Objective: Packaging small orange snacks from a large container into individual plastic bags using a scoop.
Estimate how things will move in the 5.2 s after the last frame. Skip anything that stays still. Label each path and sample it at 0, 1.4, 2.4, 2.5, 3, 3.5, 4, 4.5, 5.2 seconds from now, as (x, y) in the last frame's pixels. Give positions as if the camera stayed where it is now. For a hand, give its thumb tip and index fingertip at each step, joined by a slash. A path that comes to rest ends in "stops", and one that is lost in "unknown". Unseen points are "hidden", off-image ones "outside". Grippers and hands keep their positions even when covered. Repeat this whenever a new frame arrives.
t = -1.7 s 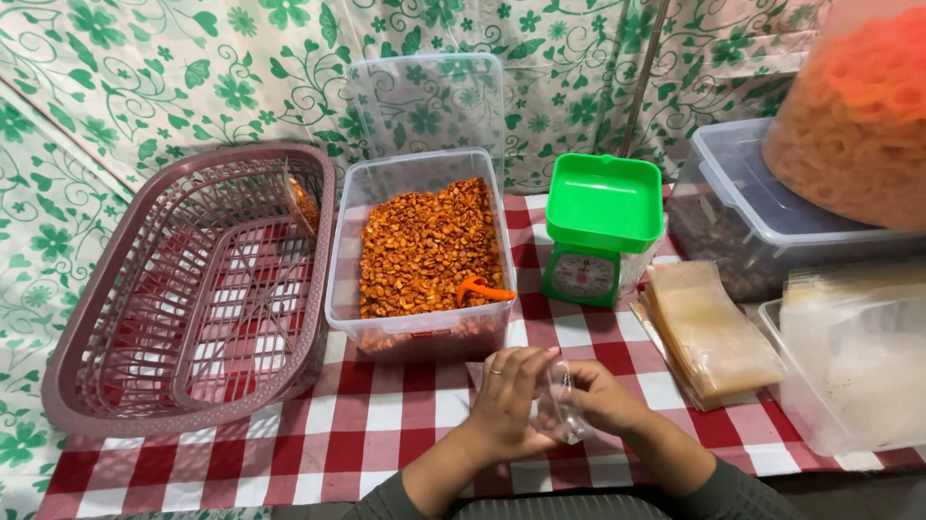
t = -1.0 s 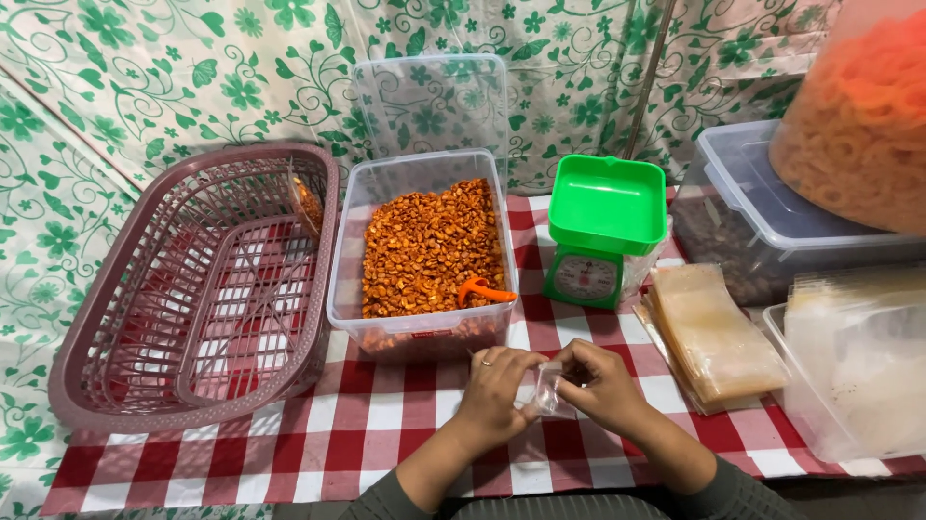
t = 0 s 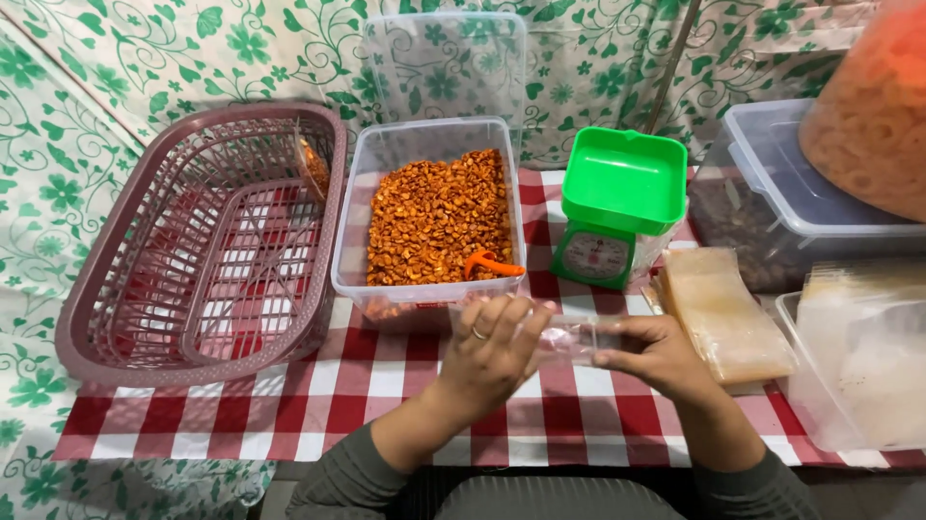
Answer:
clear plastic bag: (550, 338) (528, 364) (526, 363) (529, 361) (537, 355) (542, 364) (544, 370) (535, 361) (534, 357)
left hand: (538, 336)/(546, 306) (460, 363)/(458, 359) (470, 353)/(471, 358) (472, 354)/(470, 364) (473, 353)/(475, 343) (482, 380)/(485, 362) (488, 380)/(490, 369) (478, 360)/(477, 359) (458, 348)/(457, 330)
right hand: (586, 361)/(582, 333) (580, 379)/(575, 367) (580, 376)/(575, 350) (584, 373)/(580, 346) (592, 365)/(584, 341) (598, 373)/(584, 356) (600, 372)/(583, 354) (588, 373)/(579, 358) (590, 369)/(581, 349)

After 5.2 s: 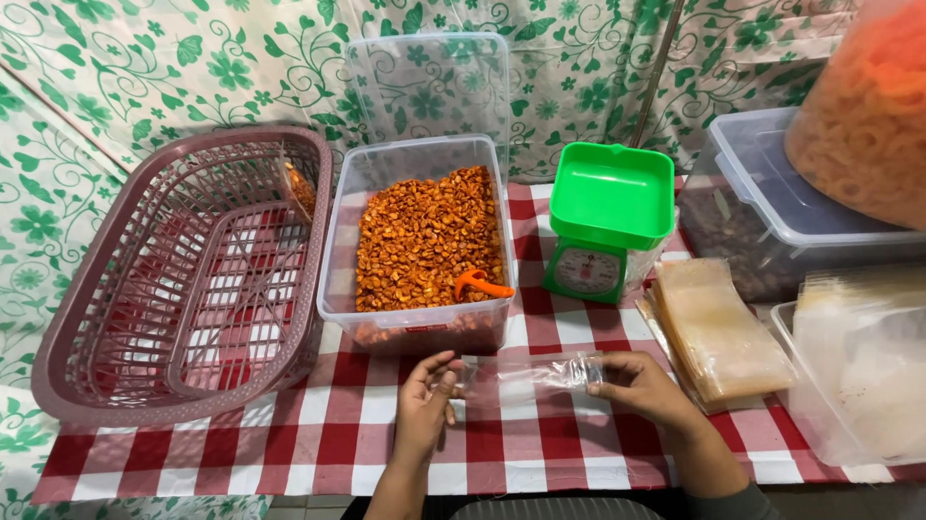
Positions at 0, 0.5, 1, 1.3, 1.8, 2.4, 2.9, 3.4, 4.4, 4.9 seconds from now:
clear plastic bag: (530, 380) (526, 384) (525, 382) (523, 389) (519, 393) (521, 383) (521, 389) (528, 381) (481, 400) (464, 388)
left hand: (451, 374)/(450, 355) (459, 377)/(464, 377) (457, 376)/(456, 371) (461, 384)/(465, 395) (462, 388)/(462, 401) (456, 375)/(458, 382) (460, 383)/(464, 389) (462, 372)/(466, 381) (557, 415)/(541, 367) (497, 400)/(466, 340)
right hand: (587, 390)/(577, 370) (586, 393)/(579, 378) (589, 391)/(583, 367) (581, 398)/(572, 370) (575, 405)/(564, 374) (577, 394)/(569, 363) (571, 401)/(559, 370) (586, 396)/(572, 360) (538, 407)/(529, 388) (506, 332)/(483, 269)

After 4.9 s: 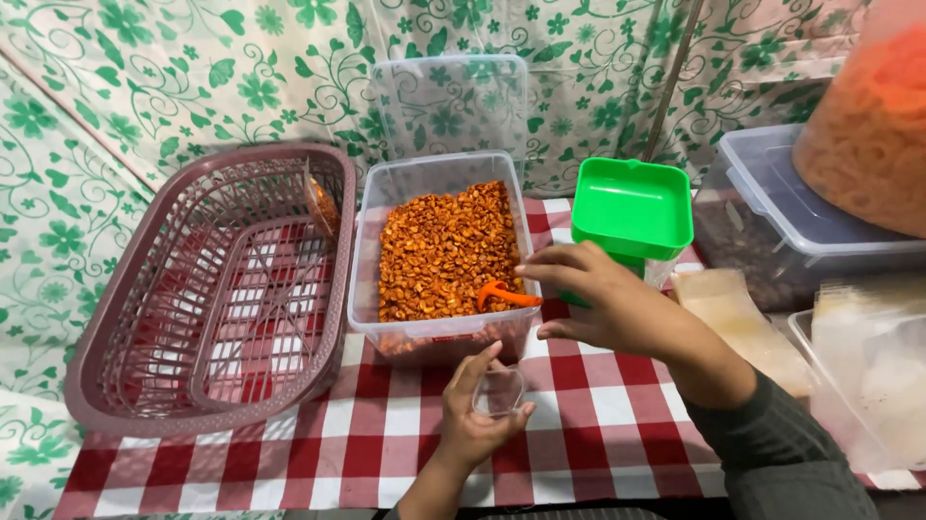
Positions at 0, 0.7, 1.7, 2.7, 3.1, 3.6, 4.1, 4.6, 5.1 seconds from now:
clear plastic bag: (498, 393) (492, 387) (503, 398) (430, 259) (450, 245) (426, 244) (407, 254) stops
orange plastic scoop: (505, 295) (491, 291) (496, 271) (531, 203) (500, 151) (444, 185) (461, 199) (471, 273) (505, 241)
left hand: (530, 405)/(499, 346) (525, 405)/(490, 342) (538, 423)/(503, 346) (465, 264)/(413, 213) (486, 251)/(433, 200) (472, 245)/(423, 202) (445, 251)/(392, 213) stops
right hand: (541, 337)/(519, 275) (503, 305)/(491, 302) (503, 252)/(495, 261) (558, 151)/(554, 137) (513, 103)/(509, 91) (451, 225)/(417, 217) (453, 236)/(442, 235) (468, 290)/(470, 288) (519, 198)/(512, 198)

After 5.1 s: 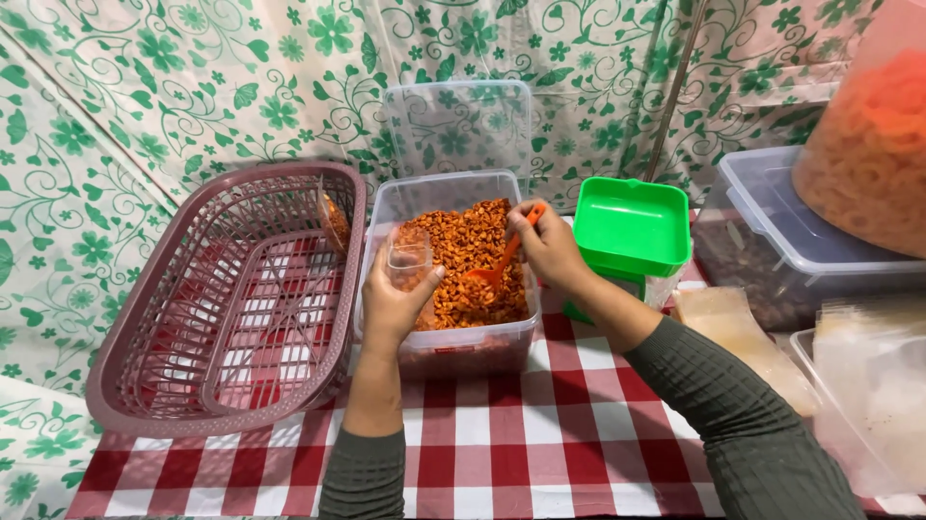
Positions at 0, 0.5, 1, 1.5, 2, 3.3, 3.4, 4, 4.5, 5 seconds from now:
orange plastic scoop: (505, 257) (476, 176) (413, 256) (451, 213) (472, 284) (435, 232) (423, 247) (463, 212) (465, 277) (499, 260)
left hand: (445, 270)/(395, 229) (448, 277)/(401, 231) (443, 284)/(402, 239) (450, 281)/(404, 234) (446, 276)/(400, 232) (454, 287)/(408, 237) (441, 291)/(410, 244) (447, 278)/(401, 236) stops
right hand: (517, 216)/(510, 216) (504, 126)/(507, 121) (418, 330)/(394, 320) (453, 240)/(442, 233) (472, 293)/(473, 288) (433, 234)/(442, 234) (422, 284)/(427, 279) (457, 239)/(453, 241) (462, 284)/(475, 281) (513, 208)/(505, 200)

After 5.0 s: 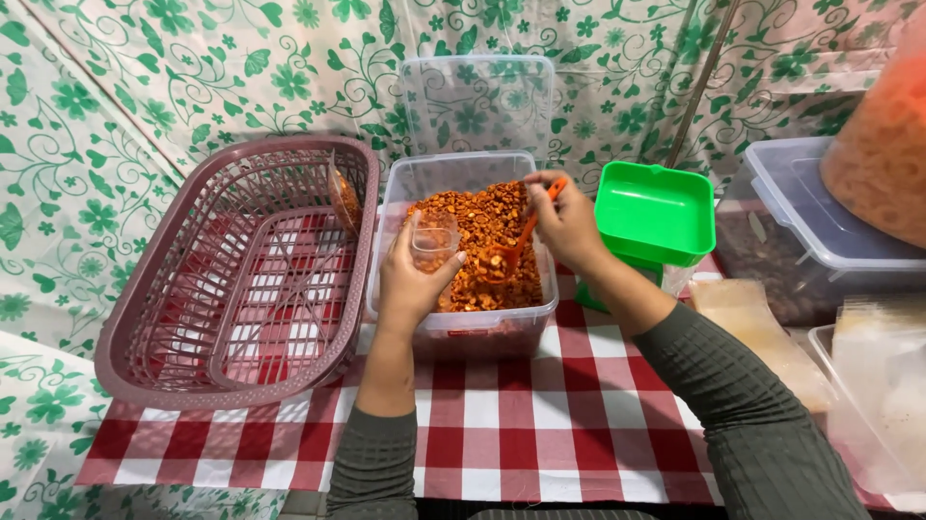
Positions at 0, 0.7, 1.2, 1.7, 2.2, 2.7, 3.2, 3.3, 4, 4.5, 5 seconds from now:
orange plastic scoop: (518, 241) (452, 201) (460, 171) (463, 207) (503, 234) (522, 226) (465, 190) (443, 207) (482, 253) (529, 248) (490, 178)
right hand: (535, 189)/(527, 180) (452, 171)/(438, 152) (474, 229)/(455, 220) (465, 246)/(469, 239) (491, 227)/(497, 241) (548, 177)/(537, 200) (483, 146)/(484, 168) (448, 209)/(453, 209) (482, 249)/(478, 245) (531, 194)/(530, 218) (512, 122)/(515, 149)

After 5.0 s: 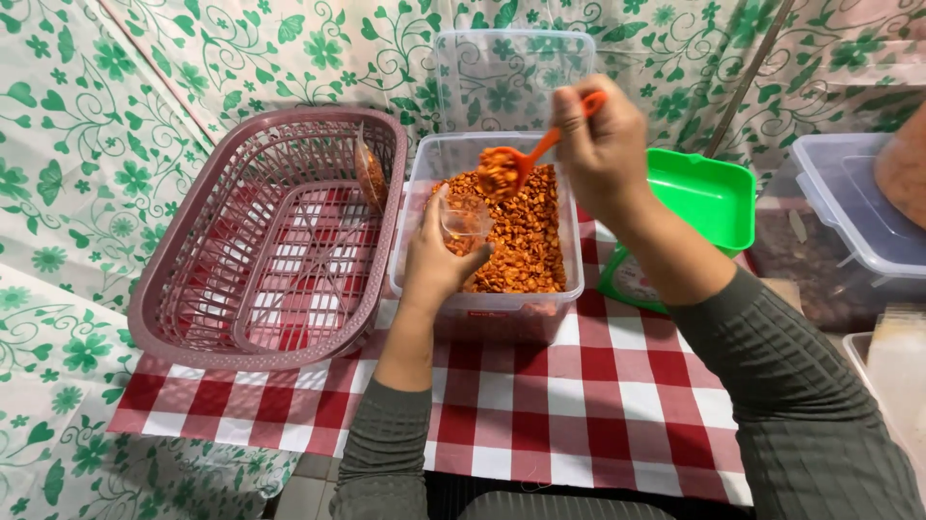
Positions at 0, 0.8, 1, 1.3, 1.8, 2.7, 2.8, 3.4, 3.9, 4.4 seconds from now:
clear plastic bag: (464, 227) (452, 226) (432, 236) (436, 216) (518, 196) (707, 132) (712, 137) (732, 140) (723, 125) (573, 185)
orange plastic scoop: (531, 155) (552, 264) (544, 270) (547, 273) (555, 268) stops
left hand: (497, 245)/(443, 185) (486, 246)/(437, 185) (463, 214)/(395, 172) (466, 193)/(411, 141) (558, 177)/(513, 103) (757, 126)/(701, 88) (766, 139)/(692, 84) (781, 147)/(693, 85) (765, 132)/(718, 97) (624, 177)/(566, 103)
right hand: (560, 96)/(560, 125) (567, 271)/(565, 260) (549, 299)/(549, 289) (553, 303)/(553, 288) (557, 298)/(566, 245) (613, 375)/(616, 350) (613, 377)/(615, 351) (609, 380)/(611, 357) (608, 378)/(610, 356) (632, 352)/(645, 326)

